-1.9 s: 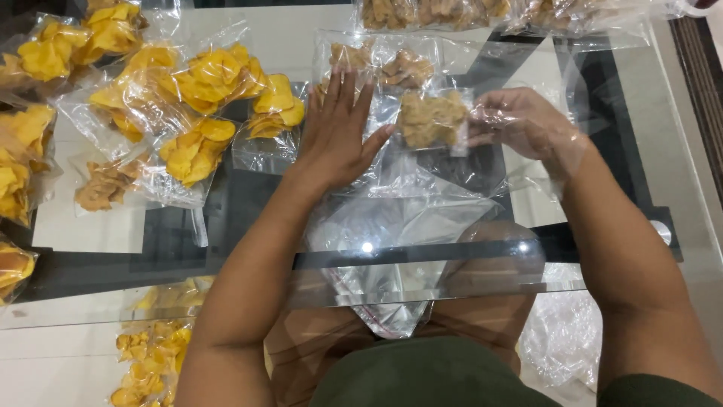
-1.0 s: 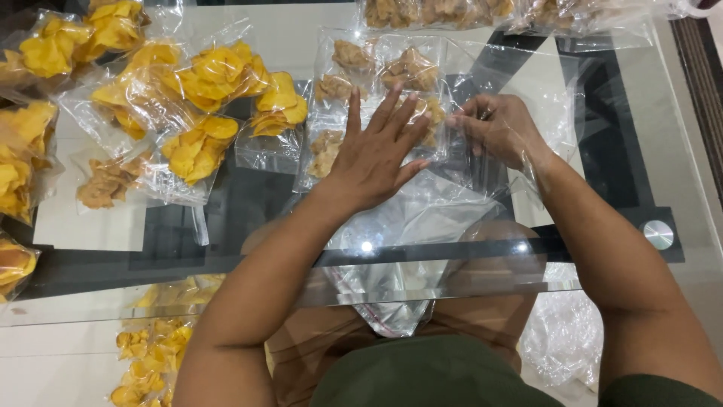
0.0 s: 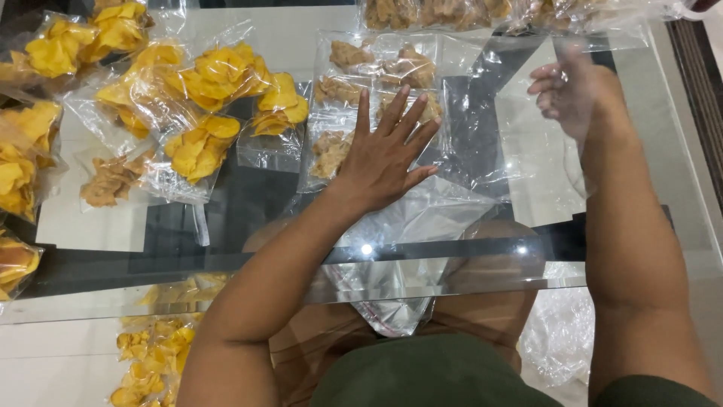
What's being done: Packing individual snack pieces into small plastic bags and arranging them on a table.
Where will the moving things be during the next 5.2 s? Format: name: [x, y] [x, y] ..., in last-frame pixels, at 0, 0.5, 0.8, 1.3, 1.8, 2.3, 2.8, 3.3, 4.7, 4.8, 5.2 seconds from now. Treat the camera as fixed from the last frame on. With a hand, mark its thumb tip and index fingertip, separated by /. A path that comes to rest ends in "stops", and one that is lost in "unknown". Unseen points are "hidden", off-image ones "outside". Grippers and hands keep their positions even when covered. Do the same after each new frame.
small packet of golden-brown crackers: [113, 180] [113, 180] [113, 180] [113, 180] [133, 195] [230, 115] [443, 138] [441, 162] [445, 174] stops
left hand: [437, 170]/[440, 119] [435, 170]/[443, 112] [438, 165]/[436, 100] [106, 183]/[78, 139] [132, 210]/[116, 189] [210, 124]/[222, 106] [437, 117]/[436, 123] [433, 136]/[432, 127] [420, 120]/[431, 106] [421, 121]/[432, 105] [415, 124]/[427, 108]
right hand: [560, 43]/[539, 75] [545, 71]/[542, 88] [556, 66]/[572, 60] [562, 60]/[566, 61] [547, 66]/[551, 68] [514, 84]/[512, 78] [465, 120]/[466, 114] [450, 128]/[450, 131] [464, 117]/[457, 104] [470, 115]/[461, 100] [470, 117]/[461, 104]

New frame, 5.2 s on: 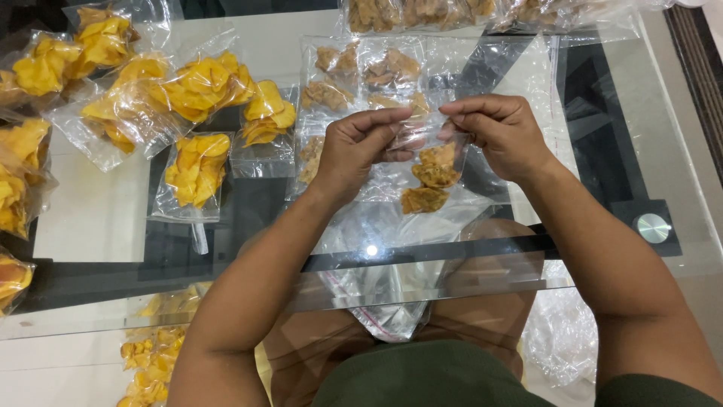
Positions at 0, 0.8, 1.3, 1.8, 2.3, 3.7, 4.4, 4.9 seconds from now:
small packet of golden-brown crackers: [430, 173] [424, 176] [424, 174] [422, 169] [422, 163] [417, 157] [412, 149] [412, 115]
left hand: [397, 126]/[409, 109] [410, 132]/[404, 124] [407, 131]/[406, 115] [399, 130]/[406, 113] [388, 130]/[404, 113] [396, 132]/[405, 120] [408, 128]/[405, 120] [422, 140]/[421, 133]
right hand: [454, 116]/[444, 104] [445, 126]/[437, 120] [442, 129]/[440, 102] [447, 124]/[445, 112] [456, 118]/[446, 113] [444, 126]/[443, 115] [447, 120]/[436, 121] [438, 124]/[426, 135]

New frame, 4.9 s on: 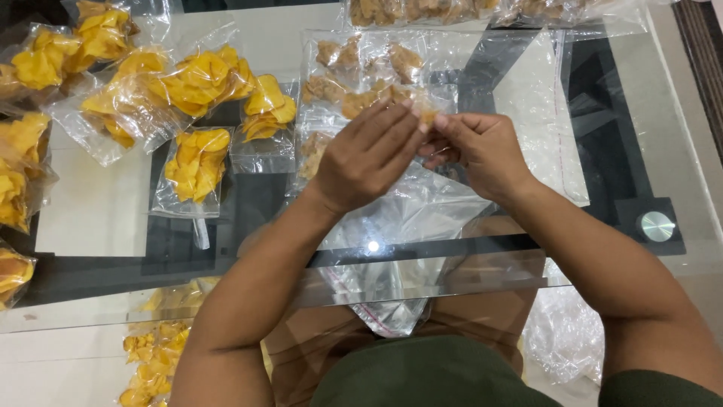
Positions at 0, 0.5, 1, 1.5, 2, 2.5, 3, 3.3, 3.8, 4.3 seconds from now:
small packet of golden-brown crackers: [413, 111] [497, 33] [599, 46] [550, 99] [469, 109] [413, 156] [423, 152] hidden hidden hidden
left hand: [423, 137]/[422, 130] [382, 105]/[375, 78] [324, 92]/[323, 86] [328, 93]/[319, 84] [380, 116]/[351, 68] [380, 122]/[353, 72] [436, 168]/[423, 127] [453, 186]/[437, 124] [463, 185]/[450, 117] [454, 185]/[448, 127]
right hand: [440, 120]/[427, 131] [530, 47]/[530, 56] [641, 48]/[630, 55] [584, 84]/[581, 93] [512, 101]/[510, 107] [455, 149]/[450, 153] [451, 141]/[452, 146] [448, 149]/[440, 155] [463, 136]/[443, 126] [534, 96]/[526, 102]

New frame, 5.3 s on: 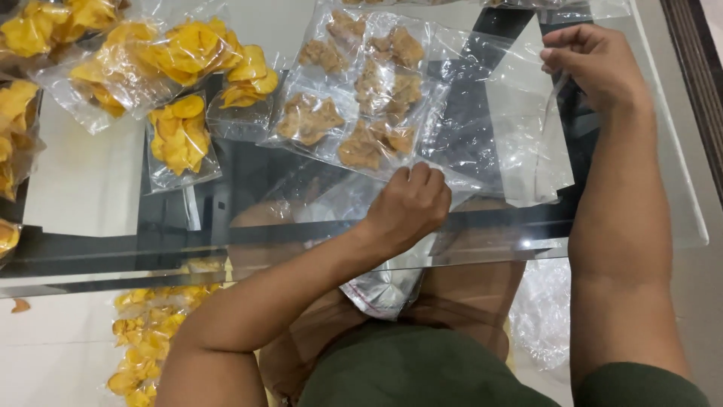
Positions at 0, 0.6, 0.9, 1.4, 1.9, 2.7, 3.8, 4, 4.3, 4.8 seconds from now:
small packet of tan crackers: [389, 92] [372, 126] [364, 135] [363, 138] [363, 148] [363, 149] [361, 143] stops
small packet of golden-brown crackers: [376, 145] [332, 171] [321, 177] [319, 177] [312, 181] [305, 179] [303, 170] stops
large clear bag of cracker packets: [420, 102] [396, 152] [390, 162] [392, 169] [375, 158] [355, 131] stops
left hand: [414, 189]/[423, 210] [363, 228]/[366, 227] [344, 235]/[345, 233] [347, 237]/[341, 238] [313, 229]/[309, 234] [282, 196]/[293, 215] [295, 185]/[326, 145] [296, 197]/[324, 147] [297, 195]/[321, 145] [280, 191]/[296, 152]
right hand: [543, 55]/[546, 46] [499, 107]/[485, 87] [484, 120]/[478, 91] [481, 137]/[479, 132] [470, 145]/[471, 147] [457, 109]/[455, 120] [457, 116]/[453, 118] [457, 119]/[456, 106] [442, 102]/[432, 61] [453, 91]/[407, 85]

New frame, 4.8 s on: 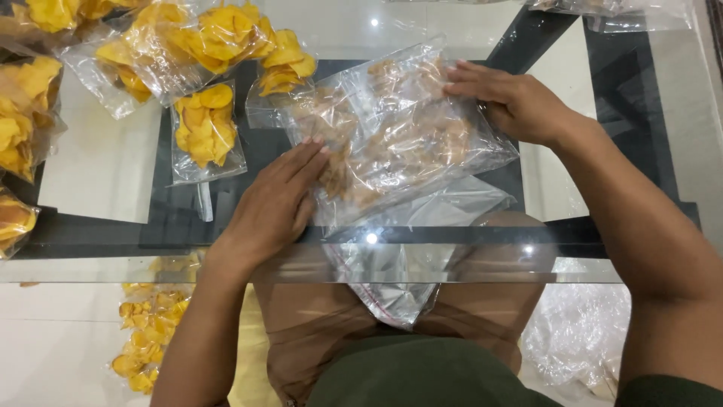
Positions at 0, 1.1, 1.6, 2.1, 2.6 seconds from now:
large clear bag of cracker packets: [390, 132] [389, 138] [394, 139] [459, 93] [445, 98]
left hand: [307, 193]/[327, 154] [304, 211]/[302, 145] [298, 186]/[305, 146] [346, 78]/[326, 120] [363, 99]/[352, 77]
right hand: [496, 100]/[448, 91] [469, 161]/[449, 94] [500, 170]/[448, 105] [599, 49]/[572, 65] [529, 73]/[550, 49]

